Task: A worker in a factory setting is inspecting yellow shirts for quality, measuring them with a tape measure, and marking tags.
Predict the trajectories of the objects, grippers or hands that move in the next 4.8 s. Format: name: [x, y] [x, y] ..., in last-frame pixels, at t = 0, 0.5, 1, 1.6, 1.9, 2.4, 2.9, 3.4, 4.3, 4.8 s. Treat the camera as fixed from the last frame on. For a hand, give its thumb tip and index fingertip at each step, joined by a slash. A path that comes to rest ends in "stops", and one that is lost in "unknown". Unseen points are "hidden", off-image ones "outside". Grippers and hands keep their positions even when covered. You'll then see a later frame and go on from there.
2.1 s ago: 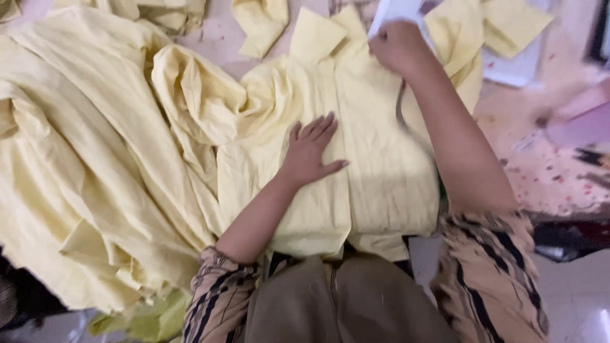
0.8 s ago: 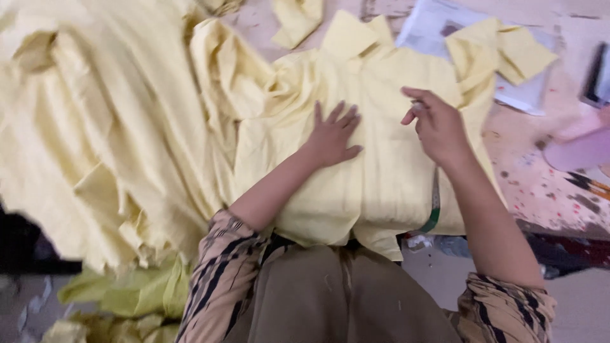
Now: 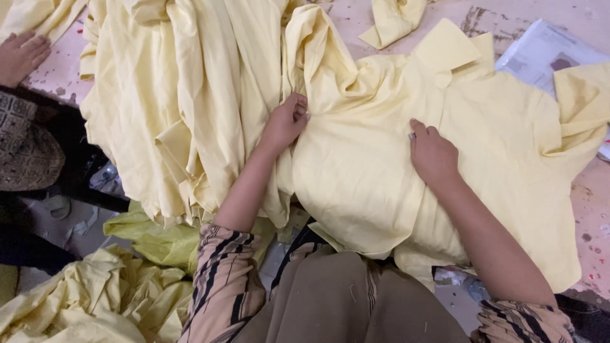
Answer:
multicolored tape measure: [413, 137] [408, 139] [476, 220] [368, 191] [369, 188] [370, 185] [374, 184] [446, 141] [519, 166] [481, 152]
right hand: [414, 135]/[415, 124] [417, 136]/[417, 123] [470, 109]/[458, 108] [319, 116]/[317, 113] [321, 117]/[325, 110] [324, 108]/[328, 109] [324, 121]/[331, 113] [458, 150]/[462, 129] [591, 196]/[607, 181] [574, 189]/[588, 170]

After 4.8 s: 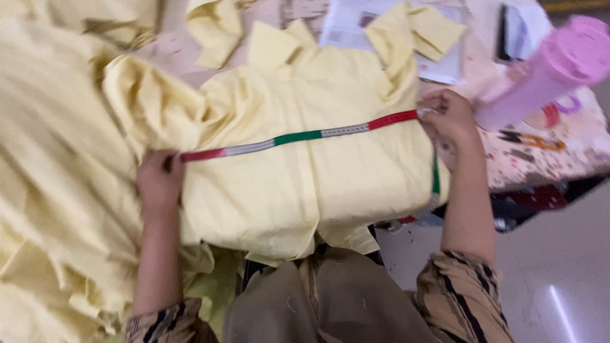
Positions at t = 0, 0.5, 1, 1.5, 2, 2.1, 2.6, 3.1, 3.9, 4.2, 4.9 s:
multicolored tape measure: [319, 133] [273, 188] [266, 181] [328, 93] [286, 80] [333, 60] [418, 33] [407, 44] stops
left hand: [180, 157]/[174, 155] [262, 204]/[259, 201] [236, 208]/[234, 184] [275, 171]/[281, 161] [237, 106]/[240, 88] [275, 127]/[267, 97] [293, 149]/[293, 131] [284, 138]/[281, 120] [235, 105]/[249, 106] [256, 116]/[251, 109] [279, 136]/[261, 117]
right hand: [418, 118]/[419, 100] [308, 192]/[299, 167] [335, 134]/[336, 131] outside [291, 113]/[299, 110] [321, 99]/[330, 96] [440, 18]/[455, 4] [282, 81]/[289, 73] [262, 124]/[268, 108] [265, 126]/[269, 118] [276, 98]/[267, 102]

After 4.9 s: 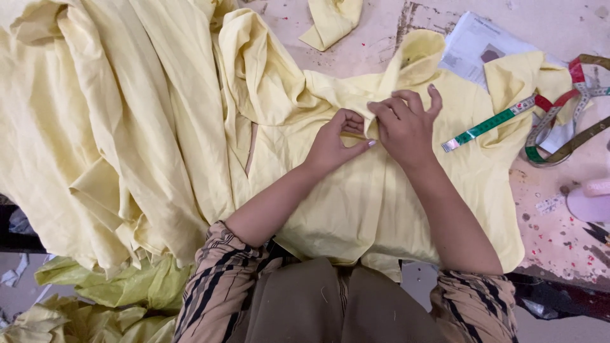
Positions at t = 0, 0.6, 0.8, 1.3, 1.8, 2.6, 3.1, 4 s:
left hand: [373, 149]/[360, 122] [361, 133]/[363, 126] [357, 131]/[360, 128] [356, 129]/[358, 118] [348, 129]/[345, 119] [361, 133]/[361, 130] [362, 131]/[359, 134] [368, 140]/[366, 137]
right hand: [381, 108]/[372, 108] [386, 107]/[389, 99] [371, 131]/[362, 113] [377, 126]/[368, 120] [357, 131]/[363, 114] [383, 133]/[378, 130] [419, 105]/[407, 120] [375, 129]/[376, 133]

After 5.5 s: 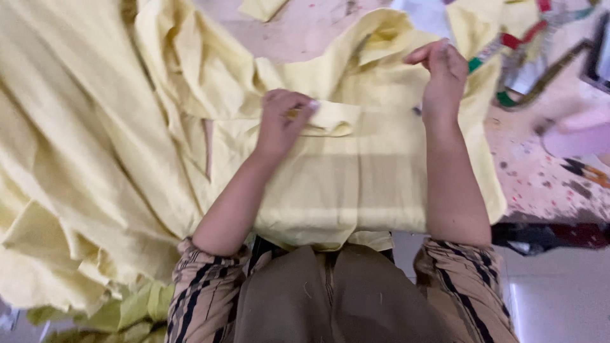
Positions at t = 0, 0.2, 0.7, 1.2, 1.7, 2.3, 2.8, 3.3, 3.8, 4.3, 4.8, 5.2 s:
multicolored tape measure: [524, 48] [524, 48] [547, 32] [521, 55] [524, 93] stops
pale yellow shirt: [355, 152] [361, 142] [344, 149] [338, 150] [338, 149] [336, 178] [391, 131] [440, 115] stops
pale yellow shirt: hidden hidden hidden hidden hidden hidden [61, 150] [267, 166] [285, 178] [282, 171] [295, 163] [293, 168]
left hand: [315, 106]/[313, 108] [271, 79]/[277, 79] [229, 75]/[232, 62] [257, 81]/[247, 80] [256, 91]/[247, 84] [325, 138]/[327, 112] [80, 73]/outside [340, 246]/[351, 186] [305, 138]/[301, 99] [322, 125]/[336, 90] [289, 122]/[291, 113] [292, 109]/[287, 103]
right hand: [426, 49]/[415, 60] [411, 82]/[422, 61] [487, 82]/[517, 81] [526, 14]/[574, 6] [376, 44]/[384, 34] [315, 92]/[337, 37] outside [326, 98]/[331, 47] [353, 92]/[365, 35] [333, 122]/[337, 104] [365, 98]/[367, 89] [353, 102]/[365, 66]

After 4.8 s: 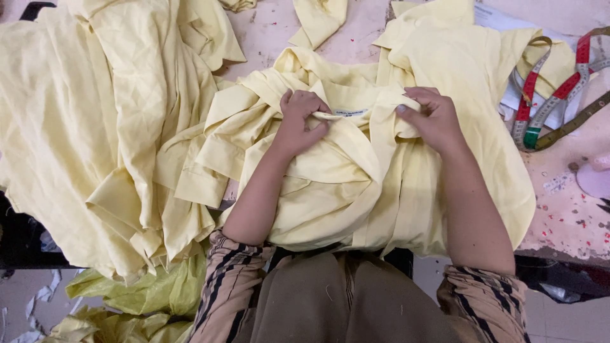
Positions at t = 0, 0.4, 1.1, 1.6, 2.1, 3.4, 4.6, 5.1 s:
pale yellow shirt: [329, 162] [322, 171] [334, 171] [267, 178] [296, 74] stops
pale yellow shirt: hidden hidden hidden [154, 124] [250, 130] [320, 127] [307, 162] [298, 163]
left hand: [328, 126]/[330, 118] [331, 115]/[328, 109] [300, 152]/[290, 125] [182, 89]/[146, 74] [310, 211]/[313, 202] [331, 242]/[344, 227] [320, 133]/[323, 131] [308, 141]/[313, 136]
right hand: [398, 112]/[401, 104] [387, 110]/[400, 81] unknown

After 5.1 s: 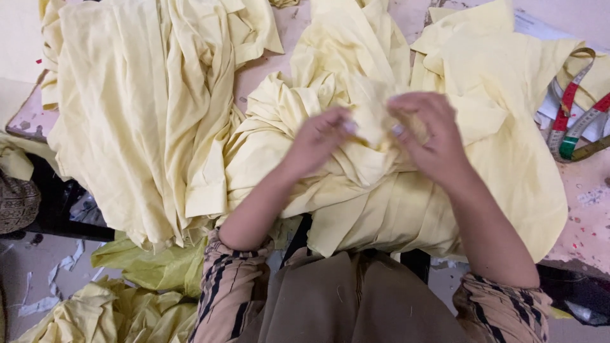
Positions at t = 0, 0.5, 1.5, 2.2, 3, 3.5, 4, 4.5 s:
pale yellow shirt: [334, 148] [355, 127] [348, 146] [340, 139] [338, 154] [347, 155] [402, 125] [338, 170]
left hand: [345, 127]/[350, 123] [402, 155]/[400, 130] [348, 120]/[346, 104] [328, 104]/[330, 80] [320, 120]/[328, 102] [350, 127]/[355, 97] [317, 194]/[308, 180] [309, 112]/[299, 107]
right hand: [396, 126]/[396, 105] [448, 101]/[463, 80] [405, 128]/[407, 123] [389, 130]/[399, 105] [397, 145]/[394, 150] [365, 180]/[394, 104] unknown

